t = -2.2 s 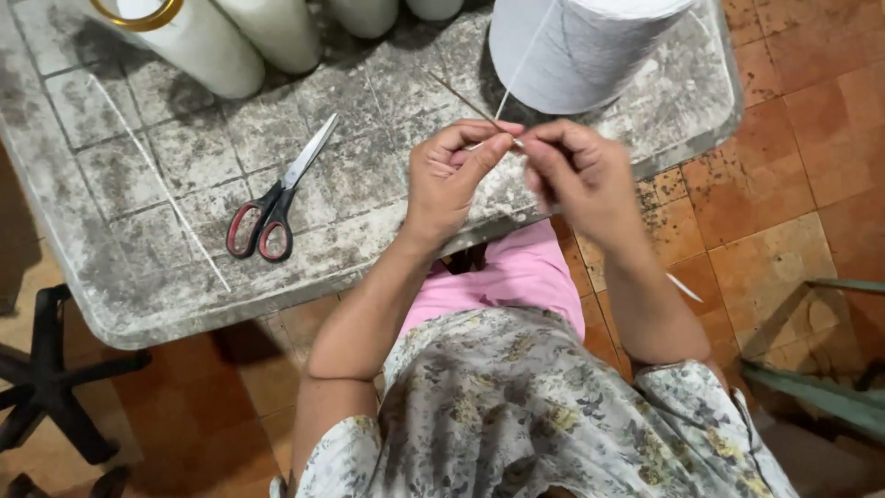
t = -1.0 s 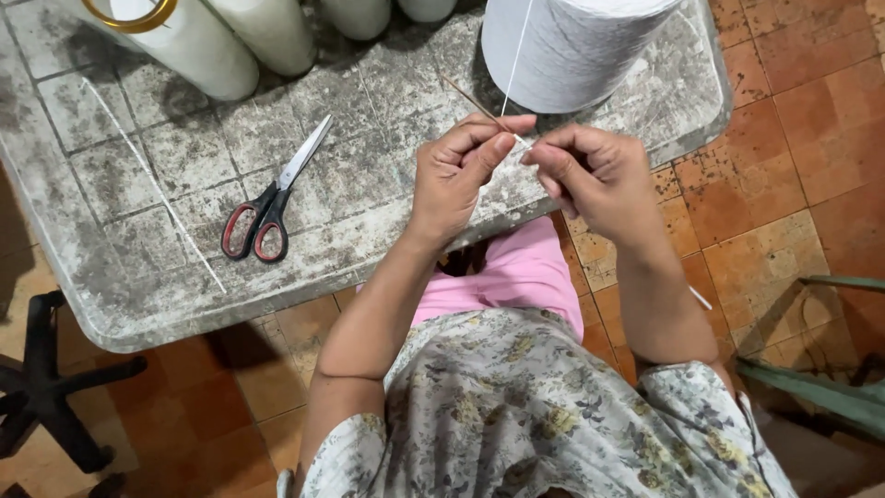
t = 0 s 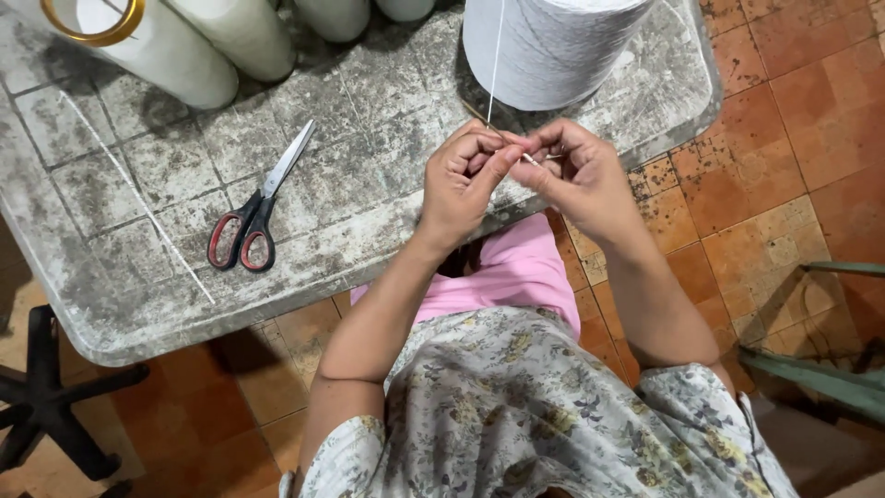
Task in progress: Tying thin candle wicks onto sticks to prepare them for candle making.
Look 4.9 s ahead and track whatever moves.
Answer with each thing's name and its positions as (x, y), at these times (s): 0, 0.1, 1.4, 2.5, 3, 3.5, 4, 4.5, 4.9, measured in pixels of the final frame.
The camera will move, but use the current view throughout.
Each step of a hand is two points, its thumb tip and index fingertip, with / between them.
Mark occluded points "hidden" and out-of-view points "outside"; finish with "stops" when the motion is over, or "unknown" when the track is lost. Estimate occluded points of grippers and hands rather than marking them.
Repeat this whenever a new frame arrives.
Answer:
thin stick wrapped in white wick: (564, 185) (574, 186) (869, 157) (522, 208) (530, 199) (531, 207) (576, 211) stops
strand of white wick thread: (495, 66) (496, 64) (465, 162) (324, 137) (326, 135) (330, 138) (337, 136) stops
left hand: (522, 147)/(516, 153) (526, 145)/(516, 152) (304, 125)/(307, 87) (478, 174)/(472, 155) (485, 173)/(478, 169) (486, 166)/(478, 163) (499, 163)/(494, 160) (507, 166)/(497, 163) (504, 160)/(497, 158)
right hand: (518, 164)/(527, 147) (515, 166)/(532, 136) (832, 141)/(823, 146) (494, 164)/(488, 191) (485, 190)/(492, 176) (491, 180)/(494, 184) (502, 179)/(508, 174) (513, 180)/(518, 180) (511, 174)/(515, 175)

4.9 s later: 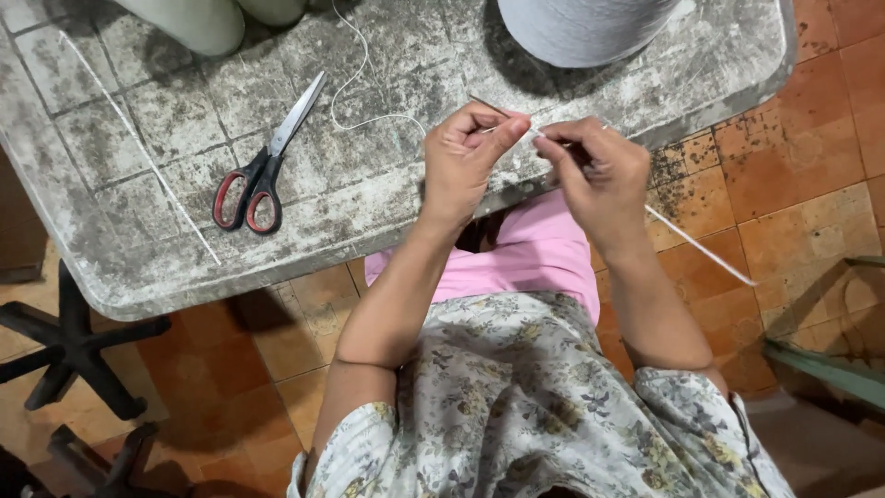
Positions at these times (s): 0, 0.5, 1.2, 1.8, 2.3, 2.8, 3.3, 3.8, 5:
thin stick wrapped in white wick: (610, 185) (597, 189) (589, 192) (591, 183) (619, 175) (623, 188) (641, 183) (685, 170) (598, 185)
left hand: (527, 124)/(520, 121) (523, 121)/(524, 112) (521, 120)/(522, 114) (512, 121)/(520, 119) (514, 115)/(515, 118) (519, 116)/(516, 121) (511, 117)/(511, 103) (516, 128)/(512, 121) (520, 131)/(519, 122)
right hand: (534, 141)/(539, 142) (554, 134)/(539, 149) (531, 130)/(523, 156) (533, 123)/(522, 142) (533, 123)/(530, 129) (534, 123)/(527, 144) (534, 122)/(534, 122) (535, 117)/(536, 123) (529, 143)/(528, 150)

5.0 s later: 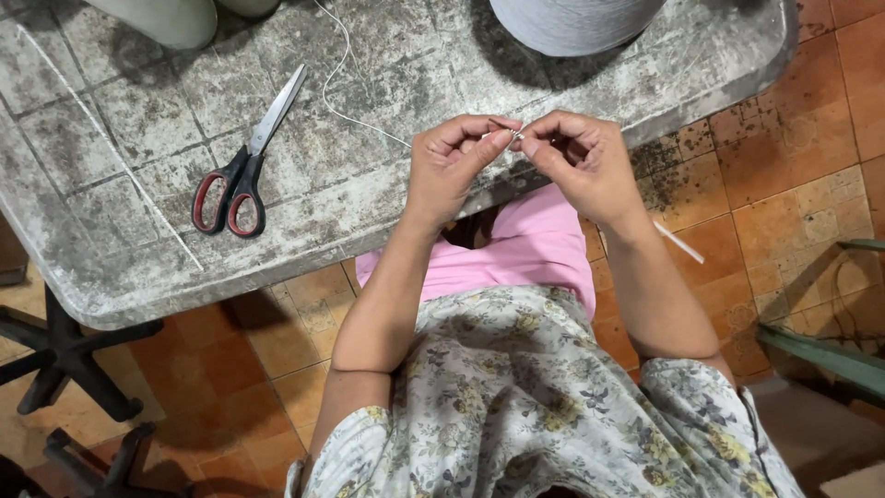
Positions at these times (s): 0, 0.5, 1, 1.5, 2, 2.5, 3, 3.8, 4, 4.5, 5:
thin stick wrapped in white wick: (595, 184) (593, 181) (592, 181) (590, 205) (628, 201) (617, 211) (610, 204) (618, 197) (616, 202) (621, 199) (643, 185)
strand of white wick thread: (325, 91) (324, 91) (323, 93) (331, 100) (345, 102) (352, 99) (349, 99) (361, 96) (368, 93) (381, 86) (441, 98)
left hand: (512, 129)/(511, 119) (504, 131)/(503, 121) (501, 135)/(500, 125) (500, 142)/(502, 130) (514, 147)/(502, 134) (504, 155)/(491, 144) (504, 158)/(498, 147) (509, 149)/(505, 137) (508, 153)/(510, 139) (511, 146)/(509, 134) (531, 187)/(537, 192)
right hand: (522, 141)/(521, 148) (521, 138)/(519, 147) (511, 144)/(513, 143) (524, 146)/(520, 175) (515, 161)/(511, 163) (512, 166)/(505, 177) (512, 172)/(506, 177) (511, 156)/(510, 157) (512, 158)/(511, 163) (520, 150)/(514, 160) (513, 141)/(527, 148)

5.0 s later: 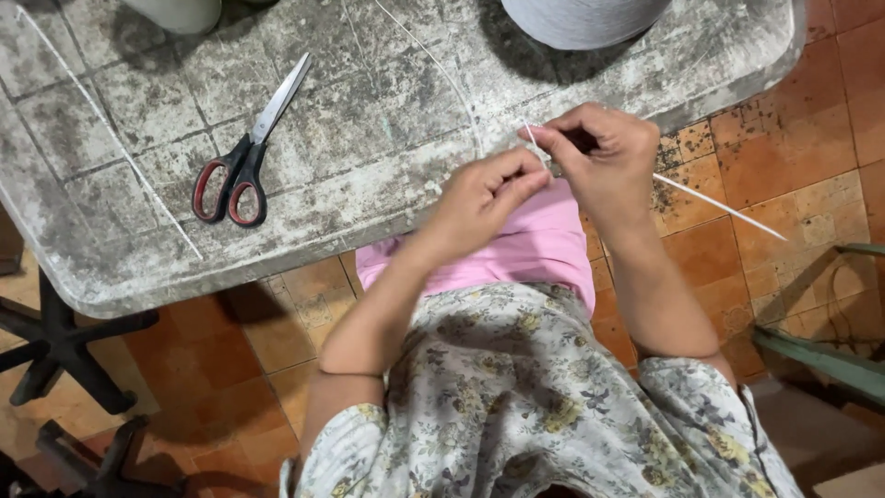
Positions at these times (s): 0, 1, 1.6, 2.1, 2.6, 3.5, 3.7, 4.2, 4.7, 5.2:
thin stick wrapped in white wick: (653, 176) (674, 172) (713, 172) (608, 186) (647, 187) (564, 176) (580, 177) (590, 184) (616, 164) (693, 177)
strand of white wick thread: (451, 83) (439, 81) (435, 73) (445, 75) (436, 75) (410, 67) (412, 63) (415, 69) (412, 61) (409, 62)
left hand: (540, 176)/(545, 181) (497, 151)/(500, 145) (522, 142)/(519, 145) (508, 148)/(516, 131) (497, 127)/(496, 128) (478, 141)/(494, 150) (482, 131)/(492, 144) (498, 139)/(508, 149) (469, 136)/(482, 146) (513, 121)/(508, 124)
right hand: (522, 129)/(536, 137) (545, 99)/(558, 114) (524, 149)/(535, 160) (521, 128)/(524, 122) (508, 132)/(517, 126) (531, 133)/(522, 120) (524, 125)/(520, 122) (508, 122)/(508, 120) (549, 100)/(556, 105) (515, 161)/(528, 179)

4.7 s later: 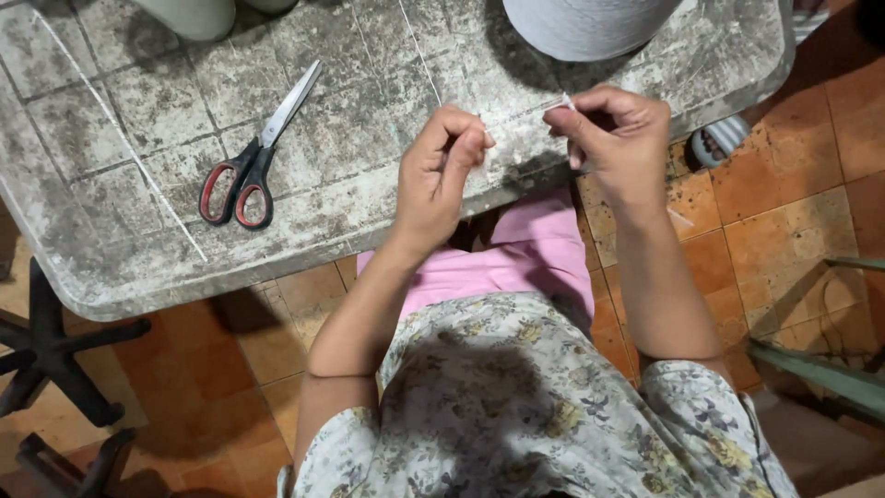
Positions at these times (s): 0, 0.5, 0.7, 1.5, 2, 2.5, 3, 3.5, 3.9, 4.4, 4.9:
thin stick wrapped in white wick: (619, 166) (693, 179) (642, 200) (609, 183) (566, 191) (608, 177) (619, 174) (544, 187) (552, 181) (564, 177) (567, 184)
left hand: (478, 136)/(490, 148) (519, 125)/(513, 128) (519, 149)/(516, 149) (469, 120)/(475, 122) (482, 133)/(493, 125) (491, 126)/(491, 129) (483, 127)/(484, 130) (476, 154)/(480, 162) (469, 132)/(478, 145) (472, 124)/(479, 140) (413, 164)/(425, 154)
right hand: (554, 105)/(560, 109) (520, 164)/(532, 181) (535, 145)/(536, 157) (495, 126)/(500, 120) (509, 127)/(508, 139) (502, 127)/(503, 137) (500, 128)/(503, 135) (510, 124)/(494, 121) (506, 125)/(500, 118) (504, 117)/(492, 116) (476, 136)/(478, 136)

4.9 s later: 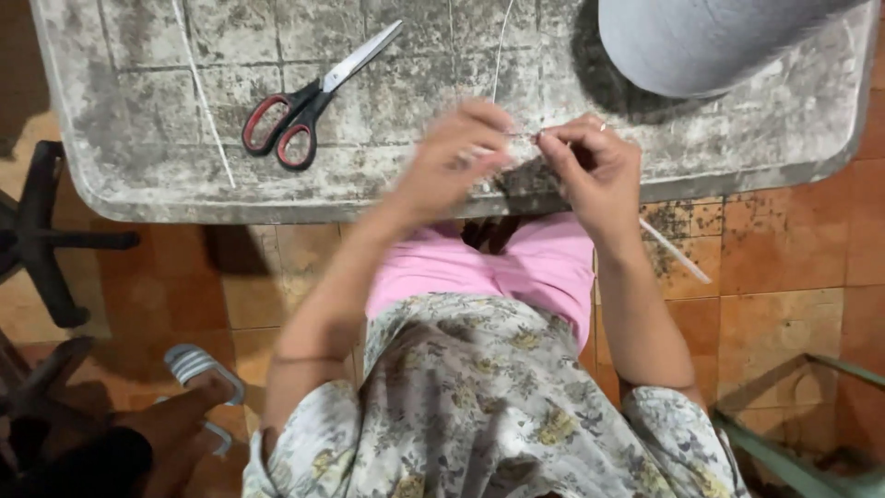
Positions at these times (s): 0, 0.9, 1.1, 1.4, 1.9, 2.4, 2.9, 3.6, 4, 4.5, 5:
thin stick wrapped in white wick: (622, 208) (663, 201) (668, 187) (686, 173) (635, 201) (625, 203) (641, 202) (665, 236) (677, 237) (670, 222) (640, 202)
scissors with black and red handles: (315, 95) (355, 106) (454, 121) (566, 233) (604, 167) (604, 162) (551, 139) (545, 162) (544, 162) (441, 100) (420, 91)
strand of white wick thread: (498, 62) (496, 86) (495, 88) (494, 91) (490, 104) stops
left hand: (478, 146)/(494, 140) (344, 141)/(325, 76) (456, 169)/(462, 125) (575, 279)/(593, 233) (599, 232)/(617, 179) (596, 224)/(618, 189) (589, 176)/(591, 185) (473, 197)/(533, 123) (506, 209)/(531, 154) (424, 132)/(423, 93) (506, 153)/(516, 143)
right hand: (546, 136)/(547, 137) (616, 106)/(611, 93) (646, 94)/(645, 83) (679, 76)/(674, 67) (632, 116)/(642, 117) (624, 111)/(632, 115) (642, 112)/(652, 117) (620, 159)/(618, 149) (612, 157)/(616, 156) (600, 141)/(600, 144) (527, 154)/(535, 151)

